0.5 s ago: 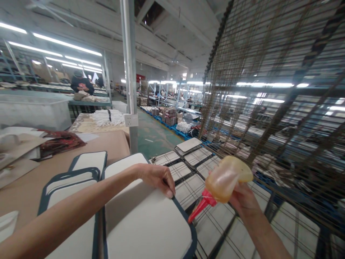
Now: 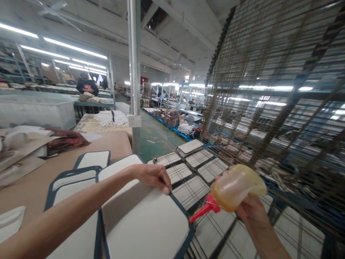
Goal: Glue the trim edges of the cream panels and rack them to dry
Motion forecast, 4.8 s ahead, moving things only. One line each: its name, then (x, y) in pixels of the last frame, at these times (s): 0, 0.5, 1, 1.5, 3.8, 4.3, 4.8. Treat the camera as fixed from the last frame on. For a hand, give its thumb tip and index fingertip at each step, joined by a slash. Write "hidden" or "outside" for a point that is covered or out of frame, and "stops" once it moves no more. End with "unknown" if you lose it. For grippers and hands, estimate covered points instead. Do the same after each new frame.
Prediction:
glue squeeze bottle with red nozzle: (234, 189) (240, 193) (233, 195) (228, 196) hidden hidden (215, 192)
cream panel with dark trim: (140, 214) (135, 211) (124, 213) (117, 220) (143, 204) (147, 204) (141, 210)
left hand: (171, 195)/(172, 199) (164, 183)/(158, 189) (156, 183)/(147, 188) (152, 181)/(142, 186) (151, 170)/(147, 178) (147, 177)/(147, 184) (143, 178)/(143, 185)
right hand: (242, 190)/(234, 169) (246, 196)/(250, 177) (236, 196)/(244, 176) (231, 198)/(241, 176) unknown

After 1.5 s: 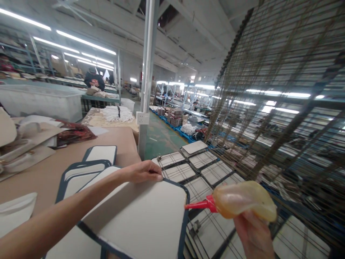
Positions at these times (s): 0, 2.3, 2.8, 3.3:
glue squeeze bottle with red nozzle: (241, 201) hidden hidden (225, 195)
cream panel with dark trim: (132, 214) (153, 201) (156, 202) (151, 206)
left hand: (166, 180)/(154, 183) (161, 168)/(156, 175) (157, 174)/(156, 182) (153, 176)/(151, 182)

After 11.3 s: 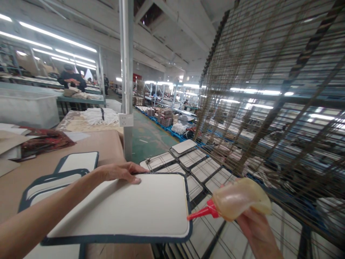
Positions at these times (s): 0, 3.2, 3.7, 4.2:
glue squeeze bottle with red nozzle: (238, 199) (197, 215) (203, 213) (209, 211)
cream panel with dark trim: (124, 207) (138, 209) (140, 202) (140, 201)
left hand: (141, 183)/(152, 182) (140, 179)/(146, 176) (140, 175)/(145, 174) (140, 173)/(144, 171)
right hand: (244, 202)/(236, 178) (198, 218)/(202, 207) unknown

